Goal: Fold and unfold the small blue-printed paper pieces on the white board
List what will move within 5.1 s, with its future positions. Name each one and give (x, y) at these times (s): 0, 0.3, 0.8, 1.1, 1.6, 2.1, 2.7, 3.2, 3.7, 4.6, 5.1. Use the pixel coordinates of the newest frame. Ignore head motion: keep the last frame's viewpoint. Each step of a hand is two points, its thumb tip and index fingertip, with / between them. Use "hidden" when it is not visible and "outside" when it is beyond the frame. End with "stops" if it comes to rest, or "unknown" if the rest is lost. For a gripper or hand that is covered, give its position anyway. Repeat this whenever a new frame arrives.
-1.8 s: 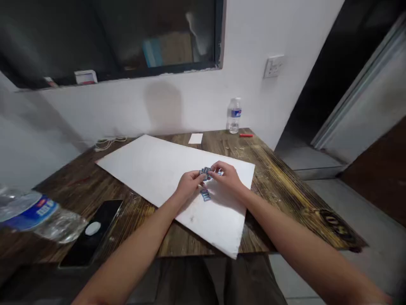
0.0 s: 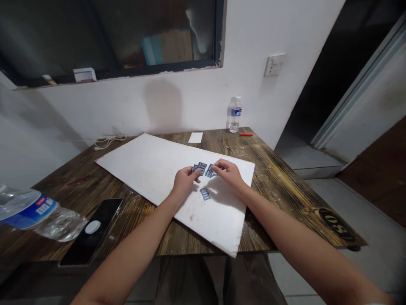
right hand: (211, 167)/(213, 170) (205, 179)/(212, 182) (203, 188)/(206, 189) (202, 186)/(206, 186) (208, 171)/(211, 171) (210, 167)/(211, 171) (208, 170)/(212, 171) (209, 169)/(211, 173) (209, 172)/(215, 176) (208, 174)/(212, 178) (204, 195)/(201, 187)

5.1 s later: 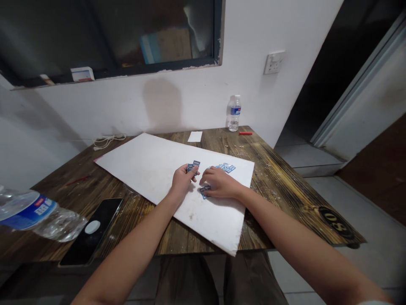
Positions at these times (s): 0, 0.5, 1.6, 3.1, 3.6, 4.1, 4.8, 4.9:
bunch of blue-printed paper pieces: (193, 167) (203, 171) (202, 173) (203, 176) stops
left hand: (199, 166)/(197, 171) (206, 172)/(207, 174) (202, 169)/(204, 172) (203, 179)/(204, 176) (201, 181)/(202, 175) (202, 182)/(205, 176) (203, 181)/(204, 179) (202, 180)/(203, 180)
right hand: (204, 194)/(201, 187) (207, 172)/(208, 169) (208, 174)/(208, 176) (206, 181)/(206, 178) (206, 182)/(207, 180) (207, 181)/(206, 178) (207, 179)/(206, 179) (207, 179)/(205, 175)

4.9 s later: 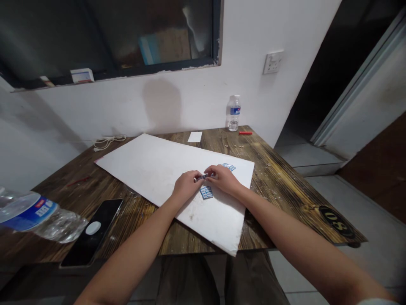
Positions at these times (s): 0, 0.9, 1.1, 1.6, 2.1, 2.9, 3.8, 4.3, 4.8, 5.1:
small stack of blue-printed paper pieces: (206, 192) (206, 192) (207, 190) (211, 174) hidden hidden hidden hidden hidden hidden
left hand: (203, 180)/(203, 180) (197, 173)/(198, 173) (198, 173)/(198, 173) (199, 171)/(201, 173) (200, 174)/(203, 173) (198, 172)/(197, 173) (207, 178)/(204, 176) (205, 172)/(203, 173) (199, 170)/(198, 170) (199, 170)/(198, 170)
right hand: (207, 179)/(205, 175) (205, 200)/(203, 189) (205, 199)/(204, 190) (208, 178)/(209, 177) (211, 172)/(208, 170) (209, 172)/(208, 172) (203, 179)/(208, 177) (206, 170)/(204, 174) (213, 173)/(211, 163) (212, 177)/(209, 167)

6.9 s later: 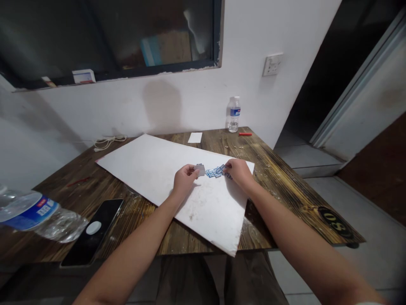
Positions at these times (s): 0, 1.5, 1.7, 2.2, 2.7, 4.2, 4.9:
bunch of blue-printed paper pieces: (200, 170) (206, 179) (207, 177) (202, 177) (202, 176) (208, 176) (206, 175)
blue-printed paper piece: (227, 168) (208, 171) (207, 172) (208, 175) (208, 175) (206, 168) (205, 168)
left hand: (199, 171)/(198, 171) (209, 178)/(206, 179) (208, 176)/(203, 178) (203, 172)/(199, 173) (202, 168)/(199, 172) (207, 174)/(205, 170) (207, 174)/(206, 171)
right hand: (225, 170)/(224, 169) (210, 171)/(213, 170) (209, 172)/(211, 172) (206, 176)/(207, 176) (206, 176)/(207, 175) (208, 170)/(213, 171) (208, 170)/(213, 171)

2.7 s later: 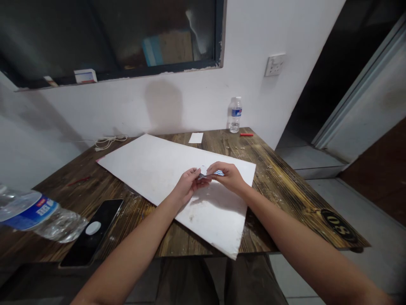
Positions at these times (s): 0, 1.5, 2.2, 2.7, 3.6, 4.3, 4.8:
blue-printed paper piece: (209, 175) (207, 168) (205, 168) (209, 162) hidden hidden hidden
left hand: (203, 169)/(200, 173) (208, 174)/(206, 171) (208, 175)/(207, 171) (205, 175)/(201, 172) (203, 171)/(198, 171) (206, 176)/(203, 173) (204, 173)/(200, 171)
right hand: (207, 177)/(208, 176) (209, 171)/(214, 171) (209, 170)/(214, 172) (215, 164)/(214, 166) (208, 176)/(204, 175) (211, 168)/(209, 166) (218, 177)/(216, 175)

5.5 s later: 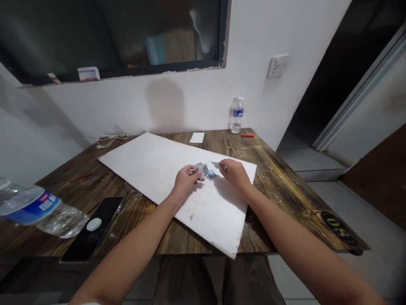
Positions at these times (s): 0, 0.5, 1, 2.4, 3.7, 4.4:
blue-printed paper piece: (216, 164) (207, 168) hidden hidden hidden hidden
right hand: (222, 166)/(218, 168) (211, 174)/(206, 174) (210, 175)/(204, 175) (212, 174)/(207, 173) (209, 171)/(212, 172) (209, 173)/(206, 173)

